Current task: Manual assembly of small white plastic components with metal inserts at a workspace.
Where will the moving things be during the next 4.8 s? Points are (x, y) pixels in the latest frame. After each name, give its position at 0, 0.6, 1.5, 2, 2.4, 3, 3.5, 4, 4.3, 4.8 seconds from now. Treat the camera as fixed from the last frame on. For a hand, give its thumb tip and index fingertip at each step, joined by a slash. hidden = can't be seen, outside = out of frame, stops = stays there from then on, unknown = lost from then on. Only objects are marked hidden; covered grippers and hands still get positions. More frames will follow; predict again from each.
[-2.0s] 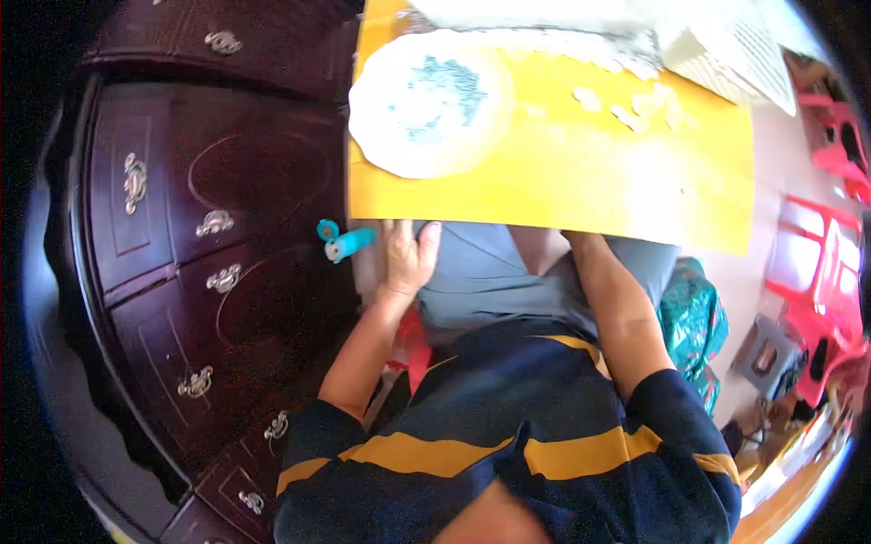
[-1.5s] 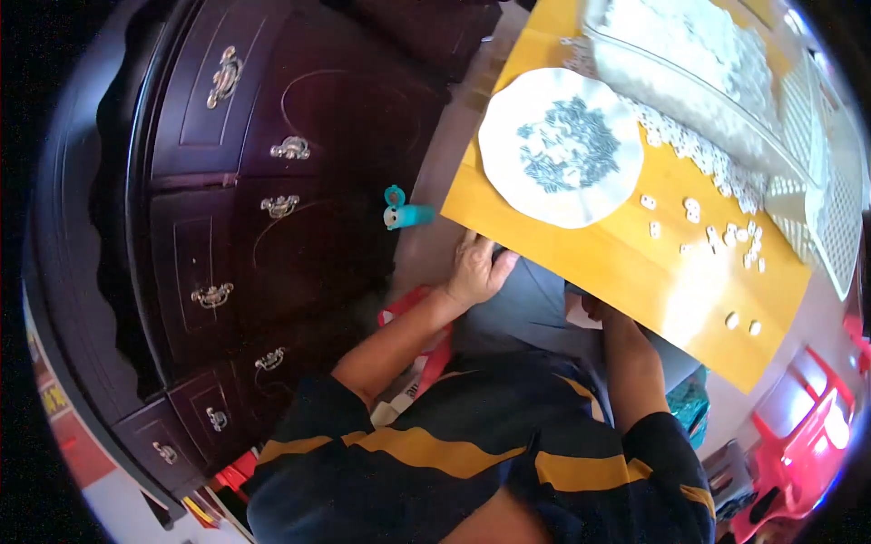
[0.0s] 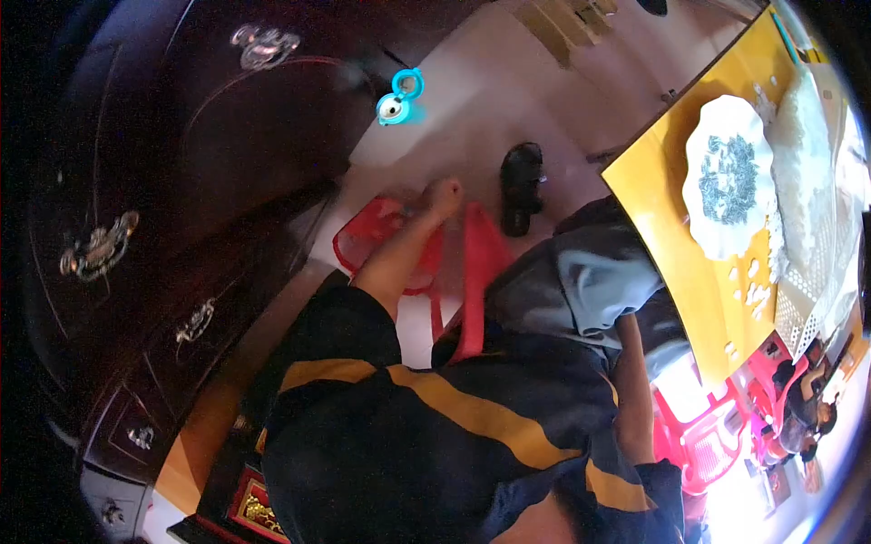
black slipper: (520, 188) (515, 185) (487, 179) (487, 179) (487, 179) (487, 179) (487, 179) hidden hidden hidden
left hand: (457, 188)/(458, 188) (515, 207)/(516, 186) (539, 184)/(532, 175) (537, 184)/(534, 185) (528, 183)/(527, 178) (529, 178)/(526, 171) (524, 179)/(522, 172) (551, 168)/(548, 164) (563, 147)/(563, 145) (452, 71)/(452, 56)
right hand: (604, 315)/(607, 304) (693, 313)/(691, 312) (688, 297)/(687, 299) (684, 303)/(684, 308) (683, 307)/(684, 313) (689, 320)/(693, 323) (684, 314)/(686, 318) (666, 287)/(680, 284) (673, 276)/(682, 279) (653, 329)/(656, 330)

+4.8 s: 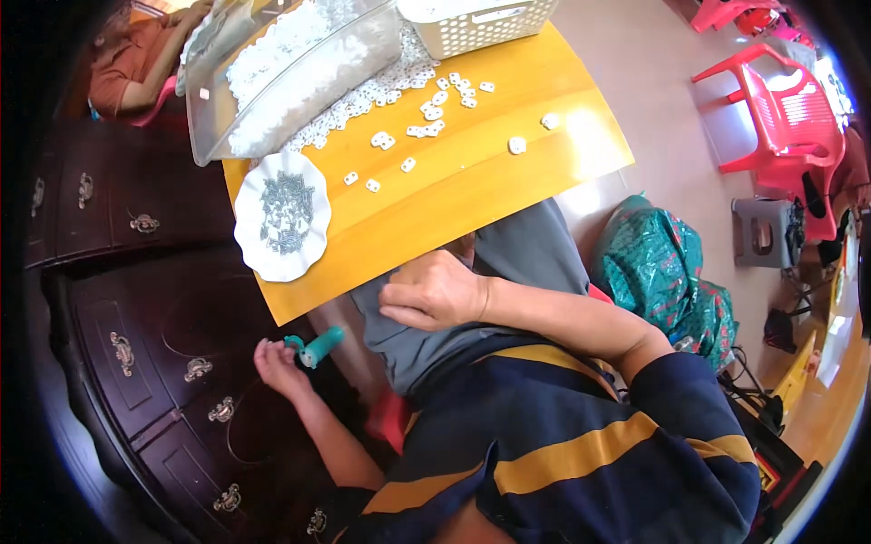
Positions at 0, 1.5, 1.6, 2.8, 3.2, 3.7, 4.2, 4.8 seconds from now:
left hand: (271, 344)/(266, 339) (310, 177)/(308, 173) (305, 183)/(303, 179) (303, 221)/(301, 224) stops
right hand: (390, 311)/(400, 302) (441, 299)/(445, 291) stops

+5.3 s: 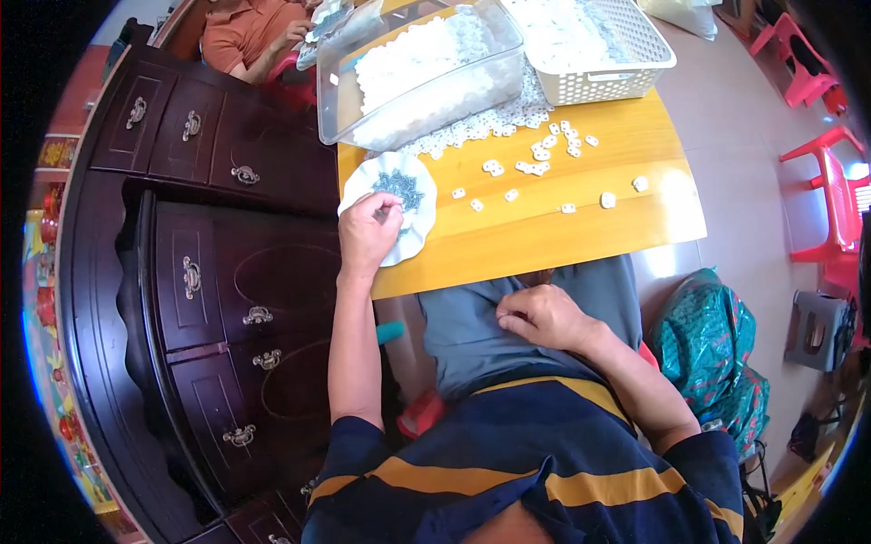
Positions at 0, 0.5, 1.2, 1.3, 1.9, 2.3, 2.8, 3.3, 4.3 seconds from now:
small metal insert: hidden (408, 212) (501, 256) (502, 256) (514, 250) (523, 246) (528, 242) (534, 250) (541, 247)
left hand: (395, 208)/(396, 202) (402, 214)/(403, 215) (493, 258)/(494, 257) (494, 259)/(495, 256) (506, 251)/(506, 252) (517, 244)/(512, 247) (524, 236)/(520, 243) (525, 245)/(525, 252) (532, 241)/(529, 245)
right hand: (504, 322)/(509, 317) (500, 318)/(503, 315) (508, 257)/(499, 266) (508, 257)/(502, 266) (517, 257)/(520, 262) (527, 253)/(526, 260) (532, 248)/(536, 246) (543, 248)/(541, 257) (551, 239)/(548, 246)

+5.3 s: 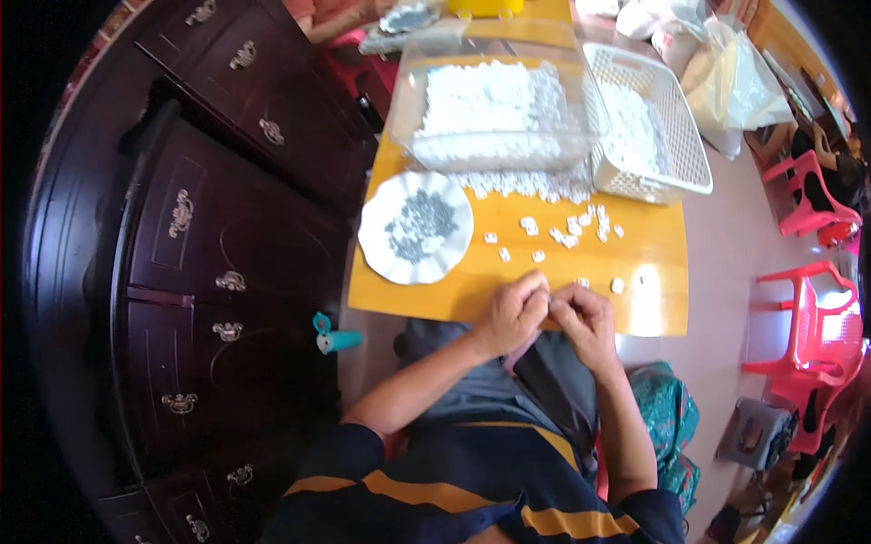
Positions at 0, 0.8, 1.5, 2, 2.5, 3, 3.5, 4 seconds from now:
small metal insert: (548, 295) hidden hidden (566, 257) (566, 258) (567, 257) hidden hidden
left hand: (543, 293)/(539, 300) (543, 276)/(540, 289) (553, 265)/(547, 270) (561, 254)/(560, 269) (561, 252)/(561, 260) (563, 258)/(560, 259) (546, 284)/(543, 288) (543, 289)/(538, 291)
right hand: (553, 303)/(551, 307) (552, 283)/(557, 288) (564, 258)/(560, 271) (573, 250)/(568, 263) (573, 250)/(569, 265) (575, 250)/(576, 259) (599, 235)/(601, 239) (601, 237)/(604, 241)

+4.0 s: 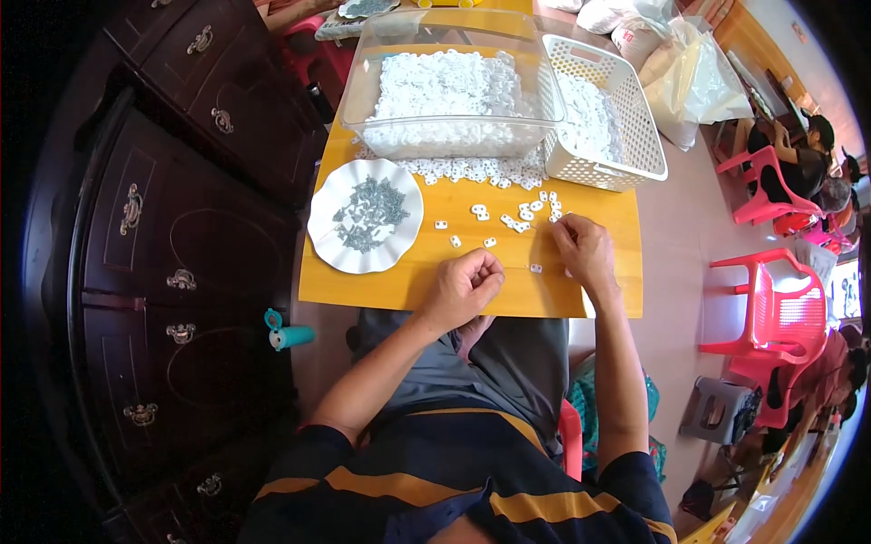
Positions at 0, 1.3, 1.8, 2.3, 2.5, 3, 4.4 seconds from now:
small white two-hole plastic piece: (536, 268) (533, 268) (533, 243) stops
small white two-hole plastic piece: (490, 242) (490, 242) (490, 242) (499, 258) (502, 264) (511, 281) (518, 302)
small metal insert: hidden hidden hidden hidden hidden (492, 281) (512, 304)
left hand: (498, 276)/(494, 277) (492, 282)/(488, 283) (491, 283)/(489, 284) (487, 285)/(485, 287) (489, 286)/(486, 287) (486, 282)/(484, 281) (509, 296)/(506, 296)
right hand: (556, 224)/(559, 228) (537, 270)/(545, 266) (535, 250)/(542, 246) (493, 240)/(495, 234) (490, 243)/(496, 241) (514, 281)/(519, 279) (517, 304)/(521, 298)

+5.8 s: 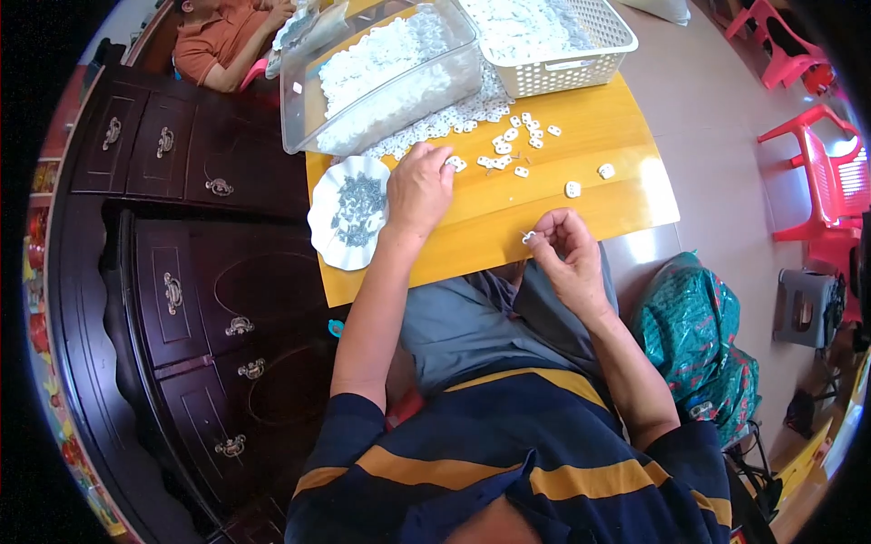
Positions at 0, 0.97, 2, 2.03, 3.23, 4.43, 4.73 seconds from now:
small white two-hole plastic piece: (450, 162) (486, 213) (506, 226) (508, 227) (515, 231) (523, 238) (526, 237)
left hand: (450, 168)/(451, 148) (486, 217)/(488, 200) (505, 234)/(511, 217) (505, 234)/(512, 217) (512, 238)/(521, 220) (517, 245)/(531, 229) (521, 250)/(535, 228)

